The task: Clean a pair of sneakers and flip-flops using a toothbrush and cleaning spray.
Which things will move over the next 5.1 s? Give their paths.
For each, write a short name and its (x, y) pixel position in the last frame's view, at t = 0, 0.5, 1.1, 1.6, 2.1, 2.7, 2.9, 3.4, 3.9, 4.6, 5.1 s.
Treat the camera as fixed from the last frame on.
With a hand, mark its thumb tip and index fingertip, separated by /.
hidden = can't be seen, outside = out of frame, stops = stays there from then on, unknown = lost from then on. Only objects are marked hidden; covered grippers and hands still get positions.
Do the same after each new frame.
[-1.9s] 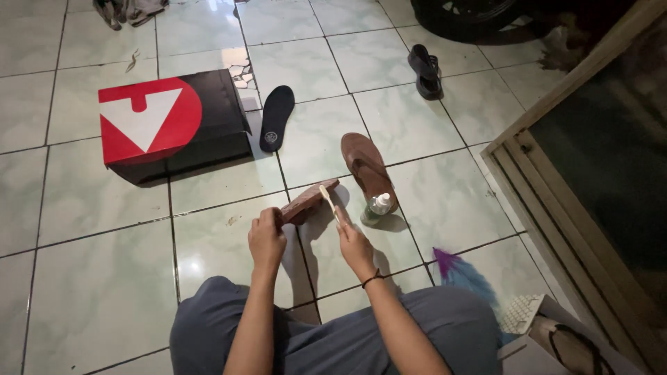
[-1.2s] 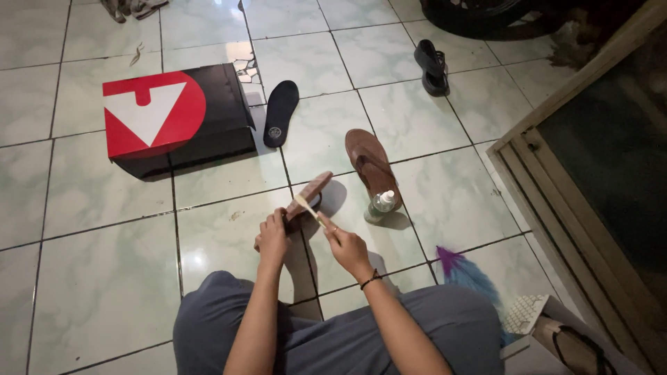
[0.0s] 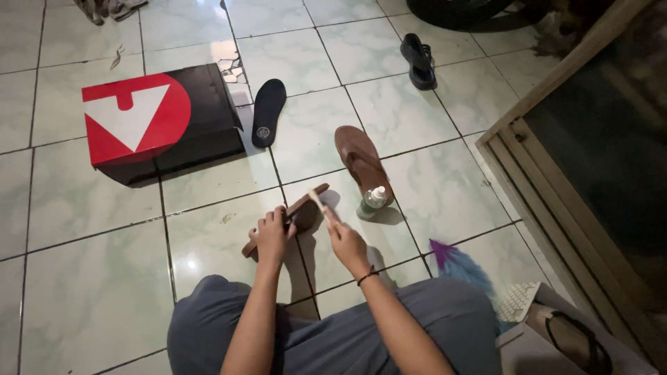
brown flip-flop: (289, 217) (298, 217) (385, 255) (445, 245) (430, 238) (423, 227) (425, 230) (426, 236) (424, 237) (420, 247) (401, 236)
cream toothbrush: (323, 208) (325, 208) (465, 239) (514, 253) (456, 236) (458, 238) (459, 237) (454, 232) (446, 237) (433, 250) (416, 250)
left hand: (293, 224)/(282, 208) (288, 230)/(276, 219) (373, 268)/(366, 252) (425, 260)/(418, 245) (428, 245)/(423, 226) (411, 232)/(415, 216) (412, 232)/(414, 217) (410, 241)/(414, 226) (405, 244)/(421, 220) (427, 254)/(422, 233) (402, 237)/(377, 202)
right hand: (328, 227)/(326, 209) (334, 233)/(332, 211) (471, 269)/(474, 243) (517, 290)/(518, 259) (468, 267)/(468, 240) (464, 263)/(467, 240) (465, 260)/(468, 238) (460, 259)/(458, 239) (452, 264)/(452, 243) (439, 266)/(438, 247) (425, 272)/(423, 254)

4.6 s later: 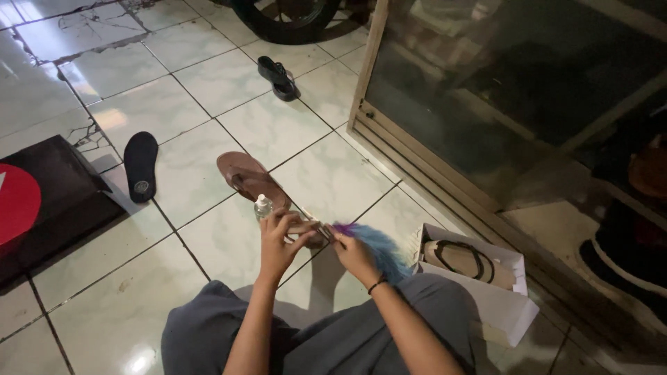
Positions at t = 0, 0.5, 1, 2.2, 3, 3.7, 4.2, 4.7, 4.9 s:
brown flip-flop: (299, 229) (286, 228) (283, 224) (289, 227) stops
cream toothbrush: (323, 229) (308, 235) (310, 235) (312, 233) (305, 229) (317, 238) stops
left hand: (308, 233)/(296, 217) (285, 228)/(254, 207) (278, 229)/(253, 208) (287, 235)/(265, 208) (290, 238)/(267, 210) (275, 222)/(250, 212) (286, 245)/(248, 216) (285, 247)/(247, 220) (283, 245)/(248, 226)
right hand: (333, 241)/(327, 225) (322, 250)/(316, 236) (321, 250)/(315, 235) (322, 246)/(317, 232) (317, 247)/(312, 230) (325, 251)/(321, 238) stops

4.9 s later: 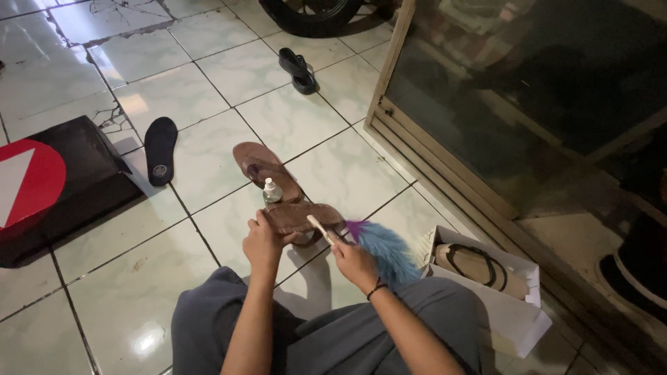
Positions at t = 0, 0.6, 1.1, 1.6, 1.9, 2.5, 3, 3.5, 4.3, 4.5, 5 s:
brown flip-flop: (298, 220) (299, 226) (300, 227) (300, 228) (301, 228) (301, 230) (300, 231) (296, 237) (295, 238) (293, 240) (298, 237)
cream toothbrush: (325, 233) (337, 233) (339, 230) (343, 229) (348, 226) (347, 226) (348, 227) (341, 229) (316, 241) (319, 237) (324, 224)
left hand: (296, 235)/(262, 214) (295, 239)/(258, 232) (294, 246)/(257, 233) (296, 249)/(258, 233) (296, 250)/(257, 230) (290, 254)/(256, 230) (269, 249)/(256, 233) (279, 247)/(278, 224) (304, 260)/(277, 233) (304, 261)/(278, 232) (308, 254)/(289, 224)
right hand: (333, 248)/(330, 232) (344, 245)/(339, 232) (344, 243)/(342, 231) (346, 240)/(345, 228) (352, 235)/(350, 225) (349, 235)/(349, 226) (349, 237)/(350, 231) (343, 239)/(345, 232) (324, 252)/(320, 242) (326, 248)/(326, 239) (331, 240)/(328, 222)

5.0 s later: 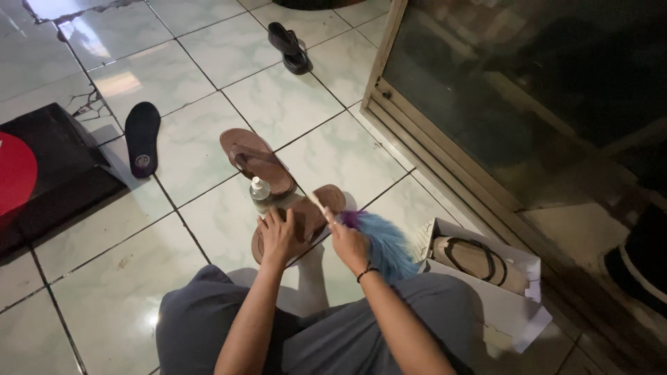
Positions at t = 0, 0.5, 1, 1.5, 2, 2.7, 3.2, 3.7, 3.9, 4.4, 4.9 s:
brown flip-flop: (297, 223) (304, 218) (303, 212) (312, 210) (302, 216) (291, 233) (290, 232) (295, 217) (289, 203) stops
cream toothbrush: (323, 209) (344, 201) (345, 192) (350, 186) (346, 193) (314, 221) (335, 215) (343, 193) (329, 191) (311, 207) (322, 200)
left hand: (307, 239)/(287, 209) (309, 242)/(294, 208) (310, 237)/(288, 209) (312, 236)/(291, 210) (301, 231)/(293, 213) (289, 229)/(289, 222) (309, 234)/(290, 222) (304, 227)/(289, 209) (297, 220)/(280, 198) (290, 216)/(284, 196) (289, 212)/(283, 194)
right hand: (330, 226)/(327, 208) (345, 217)/(345, 198) (349, 212)/(348, 195) (353, 206)/(357, 188) (351, 210)/(352, 195) (326, 233)/(322, 222) (339, 228)/(338, 215) (348, 212)/(349, 196) (337, 218)/(337, 197) (331, 227)/(325, 210) (335, 222)/(329, 204)

